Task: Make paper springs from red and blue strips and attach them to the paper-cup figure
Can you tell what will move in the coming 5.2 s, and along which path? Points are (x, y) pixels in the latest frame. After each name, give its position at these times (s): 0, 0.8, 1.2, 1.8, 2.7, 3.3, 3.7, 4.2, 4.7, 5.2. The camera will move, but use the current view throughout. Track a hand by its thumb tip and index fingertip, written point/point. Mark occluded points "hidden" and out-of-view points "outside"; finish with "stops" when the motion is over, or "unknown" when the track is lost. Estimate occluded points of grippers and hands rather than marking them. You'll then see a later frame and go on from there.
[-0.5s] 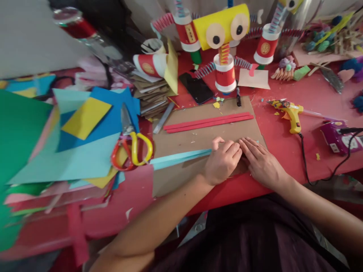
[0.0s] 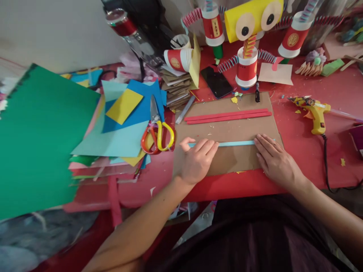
light blue paper strip: (228, 144) (226, 145) (221, 148) (221, 151) (220, 151) (219, 151) (219, 152) (219, 150) (219, 146) (221, 146)
yellow hot glue gun: (315, 111) (315, 111) (315, 111) (310, 108) (291, 145) (291, 140) (283, 147) (310, 111) (308, 116) (308, 116)
left hand: (211, 147)/(221, 148) (184, 154)/(195, 149) (251, 141)/(256, 137) (251, 136)/(255, 136) (251, 136)/(256, 134) (250, 135)/(256, 133) (249, 136)/(256, 134) (251, 136)/(256, 135) (250, 141)/(258, 136) (248, 141)/(257, 135)
right hand: (258, 155)/(250, 139) (259, 154)/(252, 140) (262, 149)/(251, 138) (303, 120)/(305, 119) (282, 153)/(285, 156) (281, 152)/(280, 151) (276, 154)/(277, 155) (306, 116)/(309, 125) (270, 138)/(264, 131) (269, 139)/(268, 128)

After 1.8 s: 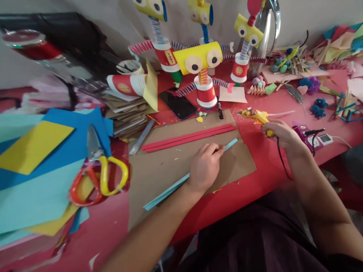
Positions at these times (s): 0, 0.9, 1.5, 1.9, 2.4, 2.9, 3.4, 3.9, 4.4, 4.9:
light blue paper strip: (192, 175) (192, 173) (190, 175) (190, 175) (189, 173) (190, 169) (191, 168) (191, 169) (204, 160) (205, 161)
yellow hot glue gun: (262, 119) (254, 153) (253, 148) (248, 156) (263, 121) (262, 126) (262, 126) (262, 126) (263, 126) (260, 124)
left hand: (221, 151)/(225, 150) (220, 151)/(225, 147) (220, 151)/(226, 147) (219, 151)/(226, 148) (220, 151)/(226, 149) (220, 156)/(228, 149) (219, 157)/(227, 149) (215, 156)/(223, 150) (205, 160)/(208, 155) (205, 159)/(210, 158)
right hand: (260, 128)/(261, 128) (249, 161)/(252, 163) (248, 160)/(248, 159) (244, 163)/(246, 164) (262, 125)/(266, 131) (238, 149)/(232, 143) (238, 150)/(235, 140) (237, 149)/(233, 142) (259, 136)/(262, 130) (255, 142)/(257, 136)

